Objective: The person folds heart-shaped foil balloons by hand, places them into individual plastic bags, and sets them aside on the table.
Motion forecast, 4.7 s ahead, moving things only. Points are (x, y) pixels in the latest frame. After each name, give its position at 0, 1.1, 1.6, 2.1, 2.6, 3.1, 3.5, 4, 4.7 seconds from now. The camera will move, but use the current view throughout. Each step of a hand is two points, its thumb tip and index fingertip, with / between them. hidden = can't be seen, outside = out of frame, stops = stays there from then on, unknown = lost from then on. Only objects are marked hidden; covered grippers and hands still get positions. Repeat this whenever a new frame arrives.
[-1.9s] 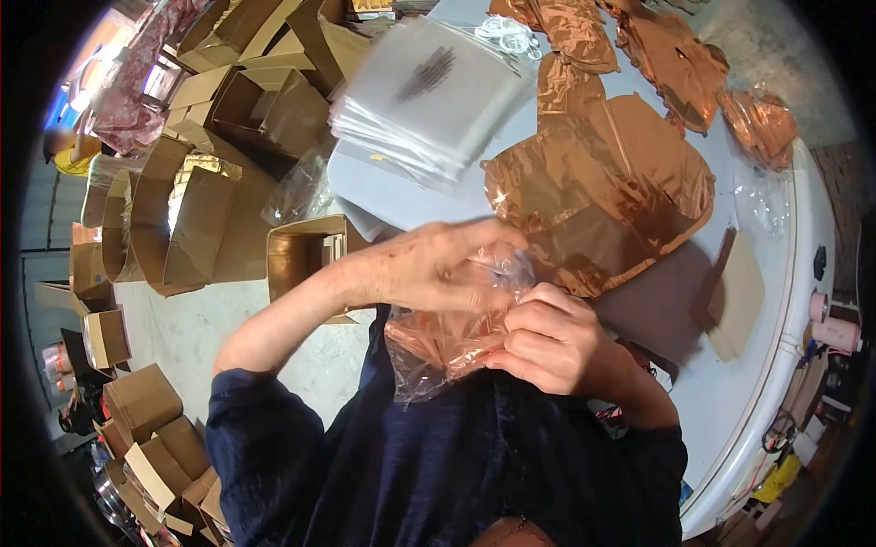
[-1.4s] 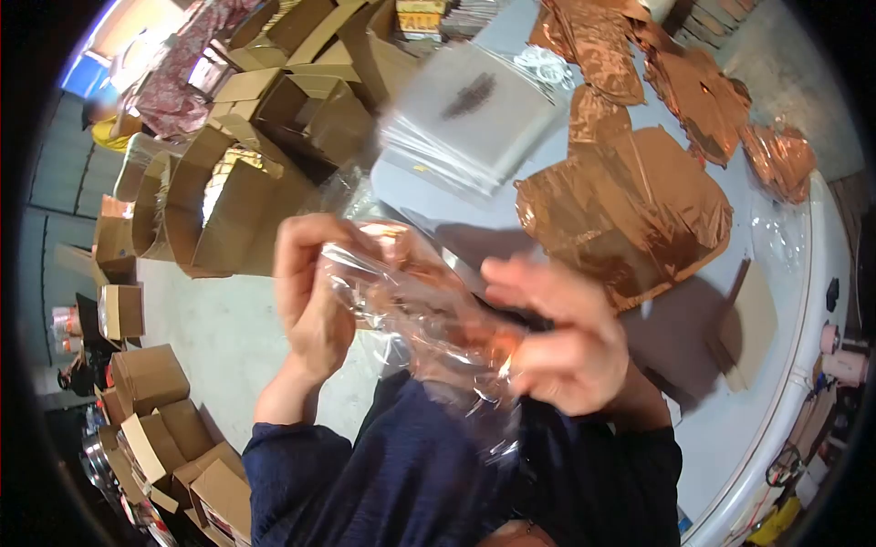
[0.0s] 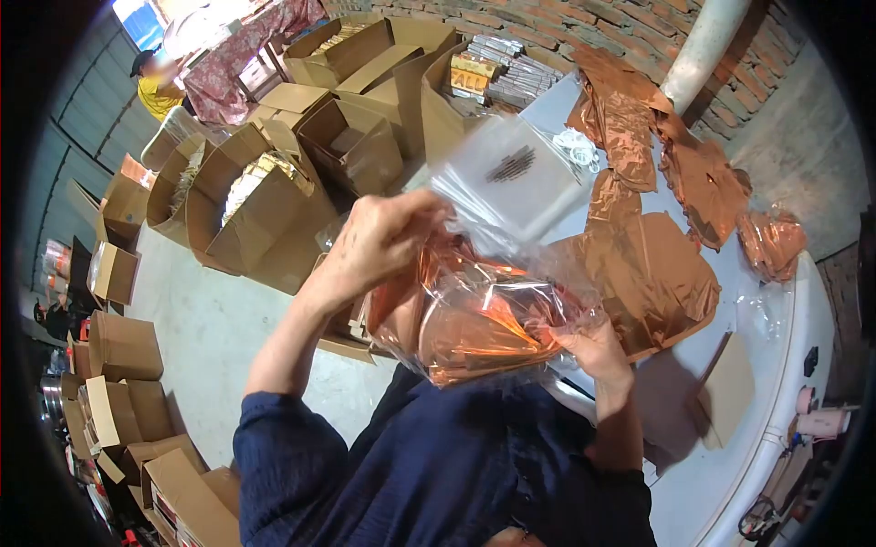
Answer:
clear plastic bag: (486, 304) (571, 228) (551, 217) (557, 221) (533, 243) (456, 200) (432, 159) (377, 126) hidden
stack of copper foil balloons: (479, 315) (570, 250) (573, 238) (573, 246) (551, 249) (430, 211) (317, 199) (268, 234) (352, 180)
left hand: (439, 230)/(442, 218) (451, 158)/(458, 167) (450, 199)/(453, 167) (562, 244)/(557, 174) (515, 234)/(523, 190) (381, 186)/(390, 187) (279, 224)/(284, 213) (235, 250)/(238, 237) (313, 182)/(323, 167)
right hand: (558, 319)/(554, 300) (630, 272)/(604, 240) (610, 265)/(601, 252) (600, 285)/(585, 255) (575, 284)/(560, 253) (521, 186)/(498, 202) (495, 106)/(481, 116) (447, 81)/(431, 95) (387, 121)/(367, 70)

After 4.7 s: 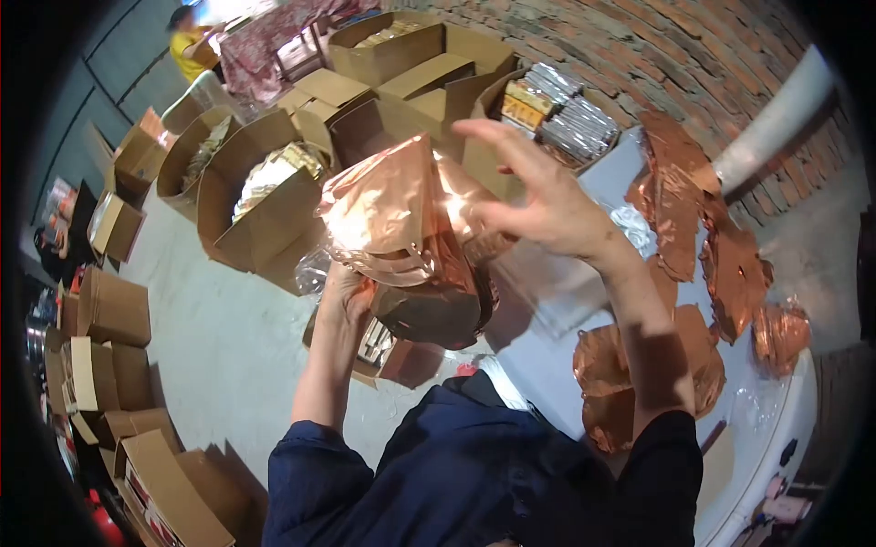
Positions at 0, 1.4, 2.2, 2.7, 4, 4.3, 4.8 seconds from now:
stack of copper foil balloons: (411, 239) (714, 366) (726, 393) (724, 399) (722, 400) (721, 393) (733, 394)
left hand: (365, 234)/(377, 214) (710, 359)/(714, 342) (723, 349)/(724, 343) (718, 352)/(718, 348) (716, 357)/(714, 355) (712, 353)/(713, 346) (724, 363)/(724, 355)
right hand: (484, 205)/(470, 127) (788, 348)/(770, 318) (753, 441)/(775, 404) (759, 447)/(772, 406) (738, 438)/(757, 406) (735, 437)/(754, 407) (745, 443)/(763, 410)

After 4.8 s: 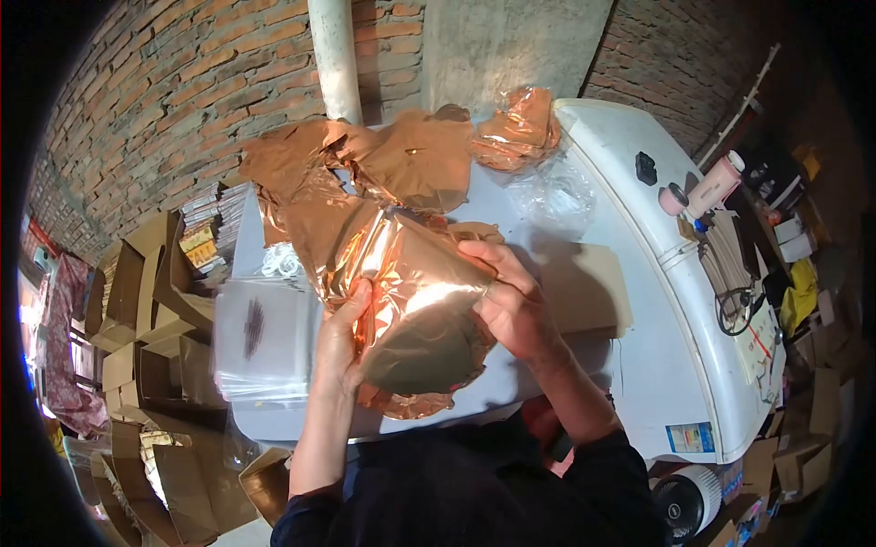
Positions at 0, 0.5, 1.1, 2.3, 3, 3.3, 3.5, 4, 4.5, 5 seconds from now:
stack of copper foil balloons: (404, 290) (391, 288) (396, 259) (546, 305) (559, 325) (559, 319) (549, 317) (546, 316) (565, 316) (563, 311)
left hand: (363, 287)/(366, 275) (364, 276)/(366, 265) (403, 271)/(406, 276) (462, 324)/(495, 317) (501, 323)/(467, 228) (489, 323)/(486, 211) (464, 322)/(464, 222) (451, 298)/(460, 227) (446, 323)/(454, 244) (444, 304)/(445, 250)
right hand: (485, 294)/(464, 248) (484, 299)/(465, 255) (479, 298)/(468, 255) (574, 327)/(569, 293) (588, 317)/(583, 279) (566, 300)/(560, 262) (559, 295)/(552, 256) (560, 302)/(554, 261) (577, 320)/(574, 275) (571, 321)/(568, 276)

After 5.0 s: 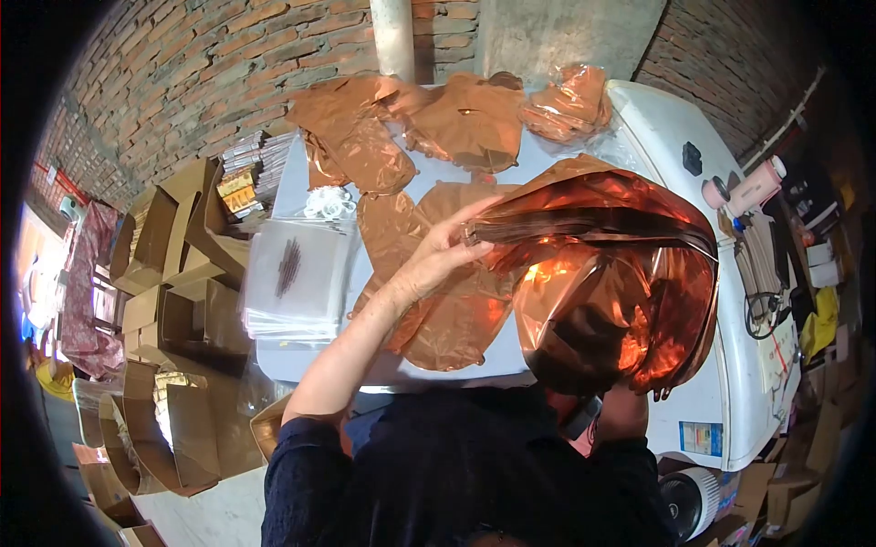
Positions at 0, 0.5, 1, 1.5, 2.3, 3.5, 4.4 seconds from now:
stack of copper foil balloons: (609, 271) (602, 260) (602, 260) (600, 255) (552, 235) (469, 65) (506, 91)
left hand: (494, 249)/(499, 198) (456, 201)/(482, 193) (449, 188)/(493, 194) (462, 258)/(485, 195) (454, 148)/(464, 162) outside outside
right hand: (617, 280)/(617, 238) (610, 279)/(609, 235) (614, 270)/(614, 225) (619, 265)/(618, 221) (602, 275)/(604, 231) (655, 175)/(661, 147) (606, 142)/(601, 145)

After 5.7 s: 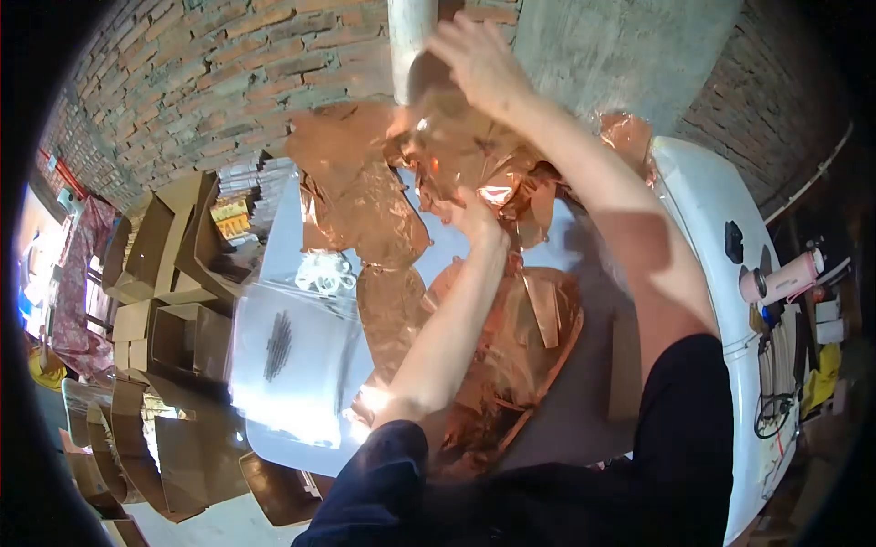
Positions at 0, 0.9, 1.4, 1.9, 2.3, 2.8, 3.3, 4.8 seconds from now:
stack of copper foil balloons: (472, 157) (498, 177) (502, 173) (500, 173) (497, 172) (468, 177) stops
bagged copper foil balloons with white label: (624, 139) (624, 139) (624, 139) (614, 156) (635, 122) (606, 159) (486, 343) (486, 363)
left hand: (457, 180)/(465, 181) (515, 223)/(502, 205) (517, 227)/(507, 193) (515, 223)/(495, 183) (520, 221)/(495, 179) (556, 184)/(536, 140) (420, 337)/(418, 305) (377, 368)/(386, 341)
right hand: (458, 65)/(449, 44) (530, 206)/(534, 191) (586, 179)/(592, 164) (613, 157)/(617, 157) (683, 117)/(681, 117) (688, 138)/(681, 132) (617, 293)/(593, 277) (610, 309)/(590, 287)

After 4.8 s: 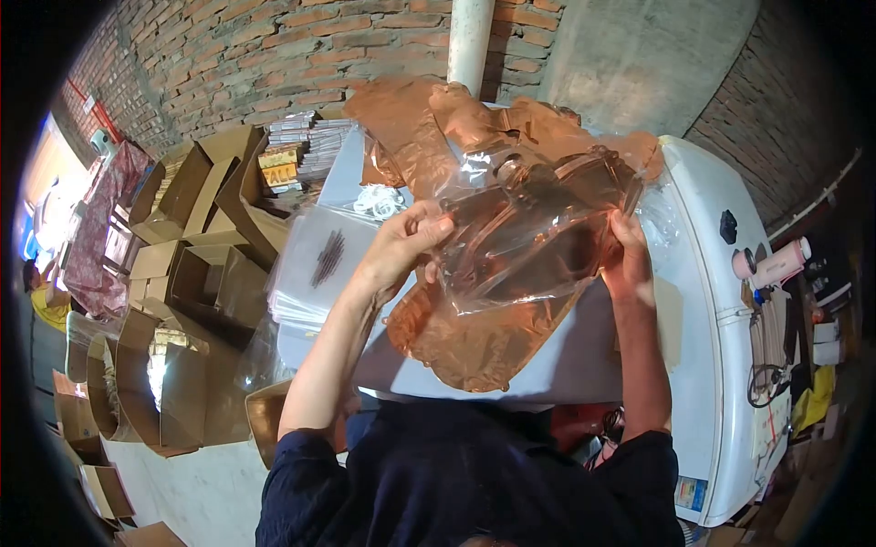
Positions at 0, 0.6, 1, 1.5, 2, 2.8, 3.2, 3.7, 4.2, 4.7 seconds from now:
bagged copper foil balloons with white label: (531, 230) (529, 228) (515, 183) (518, 228) (534, 223) (581, 205) (535, 244) (623, 166) (705, 179) (704, 174)
left hand: (453, 223)/(455, 218) (461, 221)/(465, 224) (436, 201)/(437, 191) (465, 296)/(476, 269) (465, 320)/(482, 267) (543, 253)/(530, 165) (500, 226)/(494, 223) (490, 193)/(481, 171) (396, 231)/(391, 216) (407, 234)/(406, 228)
right hand: (615, 212)/(602, 200) (616, 221)/(600, 196) (613, 211)/(592, 197) (604, 232)/(582, 217) (618, 227)/(610, 218) (641, 218)/(625, 206) (647, 225)/(603, 213) (659, 183)/(661, 169) (736, 179)/(758, 187) (612, 166)/(616, 160)

